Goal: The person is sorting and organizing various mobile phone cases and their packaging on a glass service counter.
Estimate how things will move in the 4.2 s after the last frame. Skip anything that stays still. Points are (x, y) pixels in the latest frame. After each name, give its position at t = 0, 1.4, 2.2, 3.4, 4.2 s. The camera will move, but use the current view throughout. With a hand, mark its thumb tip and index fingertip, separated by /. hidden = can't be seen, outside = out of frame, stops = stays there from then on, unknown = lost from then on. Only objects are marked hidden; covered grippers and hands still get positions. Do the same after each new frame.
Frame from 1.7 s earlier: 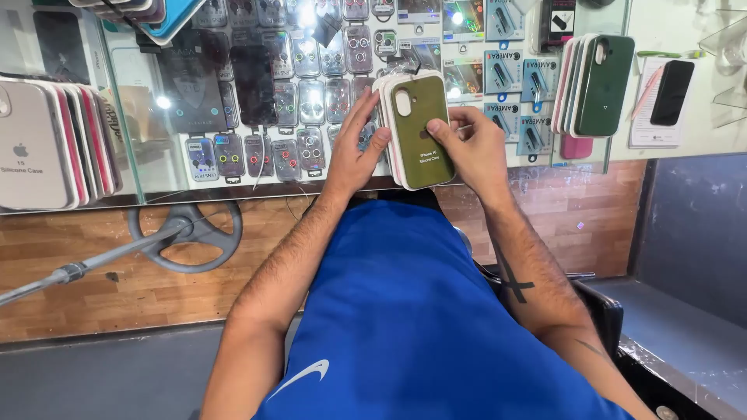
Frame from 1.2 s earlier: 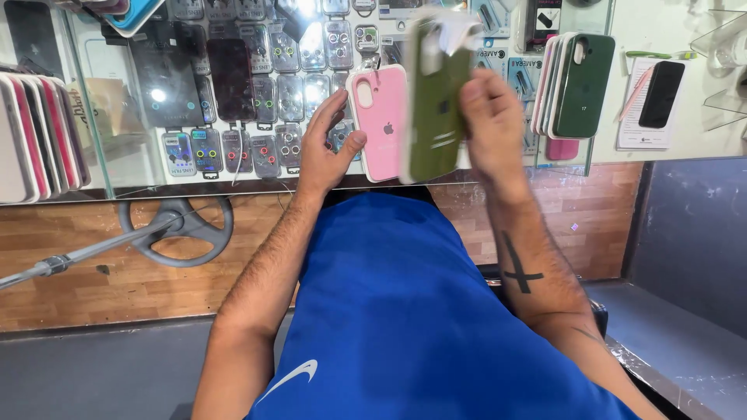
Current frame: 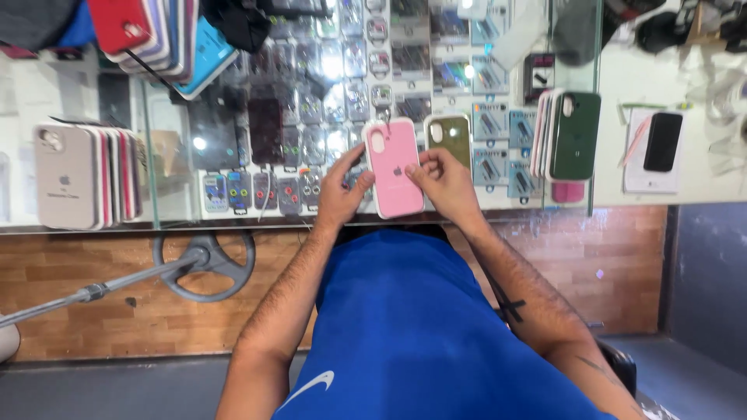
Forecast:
pink phone case: (394, 168) (456, 161) (438, 166) stops
light blue phone case: hidden (262, 280) (108, 390) (146, 272) (440, 128)
left hand: (373, 173)/(363, 145) (375, 179)/(364, 148) (387, 175)/(360, 135) (344, 161)/(344, 135) (348, 163)/(339, 133)
right hand: (411, 168)/(420, 162) (475, 154)/(483, 148) (392, 175)/(414, 139) (388, 156)/(393, 149) (466, 154)/(479, 145)

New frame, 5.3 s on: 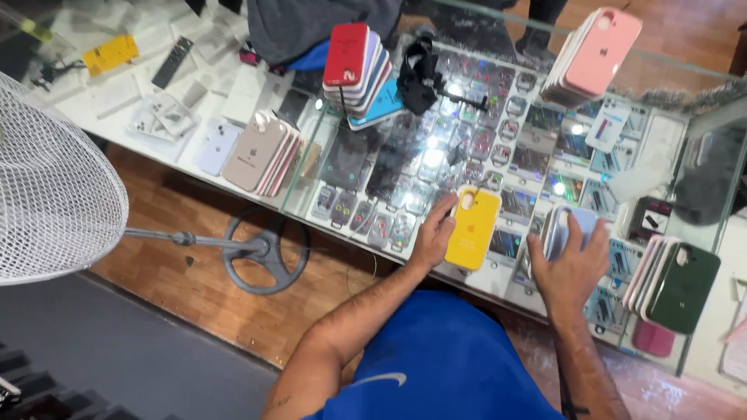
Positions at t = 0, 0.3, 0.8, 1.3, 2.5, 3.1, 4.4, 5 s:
light blue phone case: (574, 237) (561, 262) (561, 262) (561, 262) hidden hidden hidden hidden
yellow phone case: (472, 228) (472, 228) (484, 220) (570, 222) (567, 248) stops
orange phone case: hidden hidden hidden (470, 225) (467, 226) (467, 227) (468, 229) (489, 223)
right hand: (531, 237)/(571, 214) (477, 236)/(497, 226) (497, 228)/(502, 215) (589, 240)/(597, 220) (572, 251)/(597, 238) (482, 237)/(497, 221) (480, 236)/(492, 226) (509, 225)/(512, 219)

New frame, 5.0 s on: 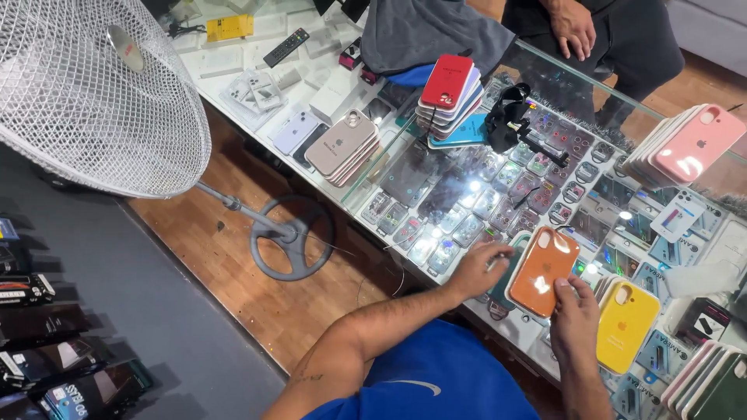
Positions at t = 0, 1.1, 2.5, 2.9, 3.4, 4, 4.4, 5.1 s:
orange phone case: (543, 272) (636, 321) (651, 315) (651, 315) hidden hidden hidden hidden
turquoise phone case: (509, 271) (519, 268) (530, 274) (580, 286) (621, 325) stops
black cable tie: hidden hidden hidden hidden (548, 249) (515, 257) (513, 266) (528, 281)
left hand: (505, 261)/(514, 249) (509, 268)/(513, 260) (524, 240)/(530, 230) (545, 254)/(541, 245) (560, 253)/(557, 250) (538, 280)/(526, 280) (523, 282)/(512, 290) (504, 256)/(494, 271)
right hand: (561, 280)/(564, 275) (644, 338)/(665, 342) (550, 278)/(543, 270) (606, 298)/(603, 284) (641, 334)/(669, 338) (518, 300)/(541, 278) (505, 301)/(514, 290) (521, 301)/(513, 295)

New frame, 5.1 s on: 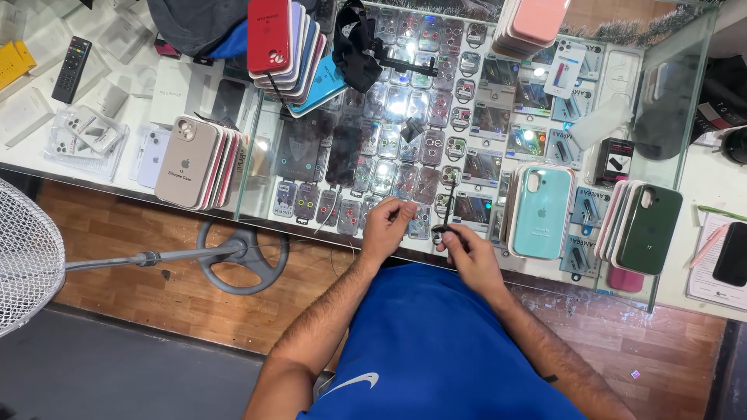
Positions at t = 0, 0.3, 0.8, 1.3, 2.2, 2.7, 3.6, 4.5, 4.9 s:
black cable tie: (447, 212) (435, 214) (409, 225) (388, 222) (406, 201) (450, 248) (466, 248) (393, 211) (297, 144)
left hand: (414, 201)/(414, 218) (412, 204)/(408, 218) (400, 195)/(408, 192) (372, 195)/(380, 193) (376, 186)/(392, 194) (442, 221)/(441, 234) (372, 152)/(373, 148) (270, 165)/(253, 155) (288, 200)/(282, 195)
right hand: (447, 236)/(440, 231) (441, 235)/(433, 232) (424, 238)/(415, 237) (424, 232)/(424, 211) outside (447, 264)/(440, 259) (445, 256)/(448, 252) (384, 211)/(386, 205) (297, 140)/(301, 133)

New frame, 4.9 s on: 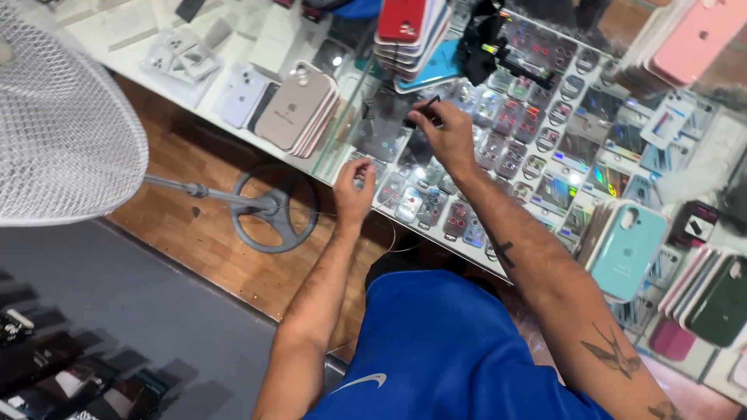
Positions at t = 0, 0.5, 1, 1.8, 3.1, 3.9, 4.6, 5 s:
olive green phone case: hidden hidden hidden hidden hidden (602, 255) (590, 271) (582, 268)
pink phone case: hidden hidden hidden hidden hidden (587, 249) (579, 265) (572, 261)
light blue phone case: hidden hidden hidden hidden hidden (588, 251) (582, 258) (573, 255)
yellow phone case: hidden hidden hidden hidden hidden (564, 249) (557, 255) (548, 252)
turquoise phone case: (628, 251) (628, 251) (628, 251) (628, 251) (577, 237) (532, 249) (525, 248) (519, 243)
black cable tie: (423, 112) (399, 97) (396, 117) hidden (370, 113) stops
left hand: (373, 167)/(370, 160) (374, 168)/(373, 164) (375, 169)/(374, 166) (375, 167)/(375, 163) (612, 238)/(572, 215) (581, 292)/(557, 216) (542, 288)/(563, 224) (536, 284)/(566, 221)
right hand: (409, 110)/(415, 105) (394, 117)/(402, 113) (393, 116)/(407, 128) (444, 209)/(461, 228) (600, 256)/(633, 232) (538, 284)/(600, 249) (549, 292)/(580, 235) (537, 283)/(577, 235)

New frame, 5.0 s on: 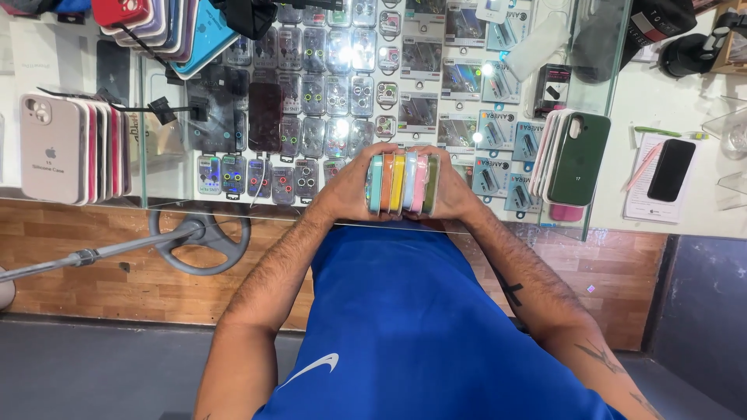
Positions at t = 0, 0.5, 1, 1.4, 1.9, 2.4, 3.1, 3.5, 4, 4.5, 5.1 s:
olive green phone case: (432, 186) (476, 164) (474, 152) (433, 114) (400, 122) (477, 102) (507, 112) (469, 103) (439, 127) stops
pink phone case: (420, 183) (468, 161) (463, 151) hidden hidden hidden (430, 126) (430, 126) hidden hidden hidden
light blue phone case: (409, 181) (429, 160) (425, 154) (412, 148) (396, 141) (379, 134) (379, 134) (379, 134) (379, 134) (379, 134) hidden
yellow phone case: (397, 183) (355, 163) (334, 163) (332, 162) (331, 162) (332, 162) (329, 158) (332, 158) (335, 155) (365, 161) (379, 120)
orange phone case: (386, 182) (331, 164) (312, 168) (308, 165) (307, 166) (309, 166) (304, 163) (308, 162) (312, 158) (342, 173) (324, 170)
turquoise phone case: (375, 183) (323, 164) hidden hidden hidden hidden hidden hidden (304, 157) (333, 173) (290, 159)
left hand: (395, 220)/(394, 147) (374, 198)/(366, 146) (334, 182)/(347, 143) (333, 177)/(347, 142) (332, 176)/(346, 141) (328, 175)/(345, 141) (329, 174)/(342, 140) (328, 171)/(344, 136) (334, 162)/(346, 137) (360, 178)/(369, 147) (310, 166)/(340, 132)
right hand: (402, 216)/(420, 153) (442, 190)/(421, 143) (451, 172)/(418, 136) (415, 154)/(465, 97) (386, 153)/(431, 115) (447, 129)/(507, 88) (507, 99)/(533, 84) (437, 119)/(488, 87) (386, 168)/(412, 129) (358, 213)/(373, 160) (362, 156)/(390, 129)

